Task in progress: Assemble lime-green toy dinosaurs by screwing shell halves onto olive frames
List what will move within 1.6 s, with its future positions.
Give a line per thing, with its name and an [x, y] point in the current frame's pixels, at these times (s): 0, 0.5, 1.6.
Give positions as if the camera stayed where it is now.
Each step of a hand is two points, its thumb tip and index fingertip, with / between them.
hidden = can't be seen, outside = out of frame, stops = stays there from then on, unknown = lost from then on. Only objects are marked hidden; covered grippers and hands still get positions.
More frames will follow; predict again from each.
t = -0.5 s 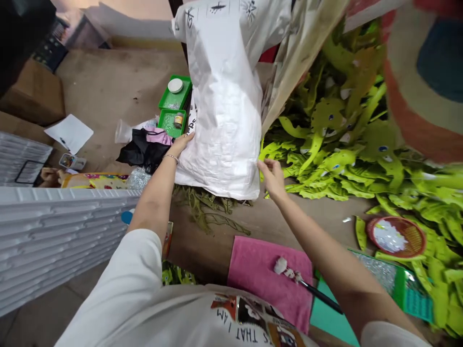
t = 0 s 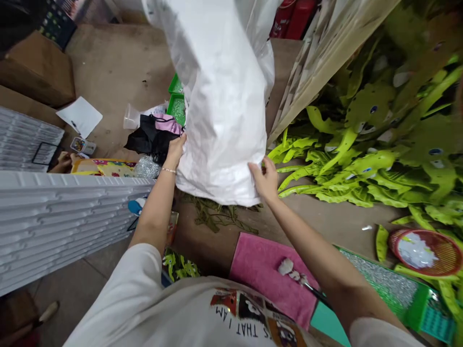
white woven sack: [223, 106] [231, 105] [224, 138]
pile of olive frames: [221, 214] [221, 214] [214, 231]
right hand: [253, 165]/[256, 165] [270, 147]/[267, 153] [214, 226]/[227, 212]

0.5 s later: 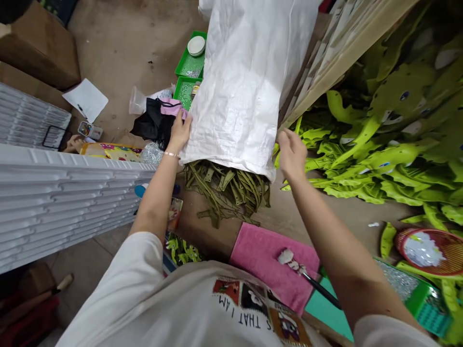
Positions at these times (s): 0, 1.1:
white woven sack: [242, 87] [233, 124]
pile of olive frames: [226, 188] [220, 215]
left hand: [190, 112]/[187, 111] [216, 231]/[197, 214]
right hand: [282, 134]/[277, 141] [217, 213]/[231, 201]

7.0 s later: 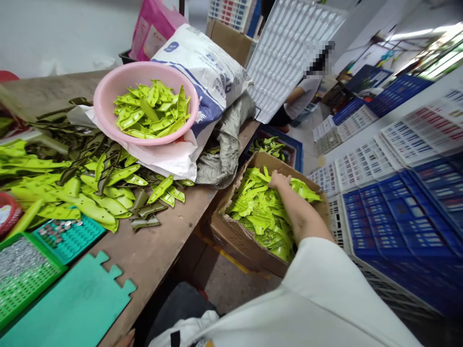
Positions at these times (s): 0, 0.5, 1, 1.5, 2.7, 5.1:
handful of lime-green shell halves: [286, 193] [297, 194] [211, 120] [84, 173] [72, 188] [72, 188]
handful of lime-green shell halves: hidden hidden hidden hidden [281, 209] [166, 132]
right hand: [269, 184]/[276, 173] [275, 175]/[283, 164] [127, 198]/[113, 191] [41, 204]/[7, 220] [273, 208]/[274, 195] [152, 177]/[130, 154]

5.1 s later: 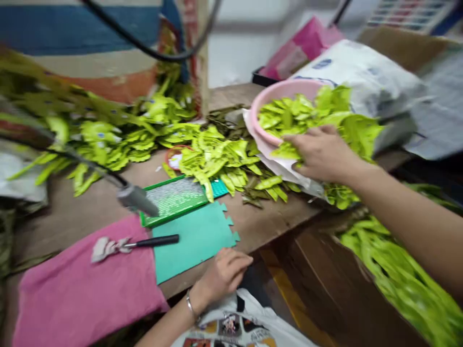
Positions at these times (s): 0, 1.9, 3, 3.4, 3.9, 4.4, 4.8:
handful of lime-green shell halves: [339, 130] [223, 162] stops
lime-green dinosaur shell half: hidden [214, 240] [203, 238] [208, 235] stops
olive dinosaur frame: hidden [25, 323] [134, 280] [156, 260] [162, 256] [161, 259] [160, 260]
left hand: [241, 266]/[251, 260] [16, 329]/outside [152, 268]/[149, 255] [181, 246]/[180, 242] [203, 253]/[198, 230] stops
right hand: [295, 164]/[285, 141] [171, 275]/[176, 261] [204, 259]/[204, 248] [217, 246]/[213, 246] [217, 246]/[210, 248] [217, 247]/[203, 239] [216, 246]/[202, 239]

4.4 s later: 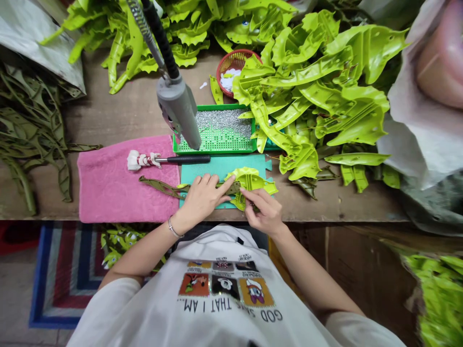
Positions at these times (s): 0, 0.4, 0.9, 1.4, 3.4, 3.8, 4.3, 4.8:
lime-green dinosaur shell half: [245, 185] [243, 185] [242, 185] [244, 185] [235, 192] [238, 190] stops
olive dinosaur frame: [190, 190] [188, 189] [191, 187] [193, 184] [124, 96] stops
olive dinosaur frame: hidden hidden hidden hidden outside [200, 196] [201, 192] [200, 190]
left hand: [228, 198]/[231, 177] [226, 198]/[232, 178] [229, 196]/[233, 179] [230, 198]/[232, 175] [17, 154]/[11, 138] [180, 201]/[187, 189] [216, 204]/[220, 187] [213, 198]/[219, 185]
right hand: [249, 201]/[239, 188] [247, 199]/[237, 188] [243, 200]/[235, 188] [237, 204]/[234, 189] [268, 180]/[266, 173] [249, 192]/[245, 182] [237, 199]/[237, 188] [241, 197]/[233, 187]

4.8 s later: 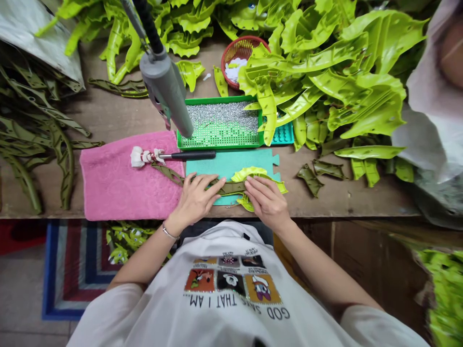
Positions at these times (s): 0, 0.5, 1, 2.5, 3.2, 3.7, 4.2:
lime-green dinosaur shell half: [247, 185] [247, 184] [248, 184] [185, 64] stops
olive dinosaur frame: [206, 186] [206, 189] [205, 186] hidden [128, 73] stops
lime-green dinosaur shell half: hidden hidden hidden [337, 52] [248, 178] [242, 182] [247, 176]
olive dinosaur frame: hidden hidden hidden hidden hidden [142, 175] [207, 188]
left hand: [219, 194]/[225, 180] [219, 195]/[227, 182] [230, 200]/[238, 181] unknown
right hand: [248, 193]/[241, 182] [248, 192]/[241, 185] [249, 197]/[240, 188] [337, 47]/[340, 23] [223, 199]/[205, 185] [280, 174]/[273, 168] [238, 191]/[240, 191]

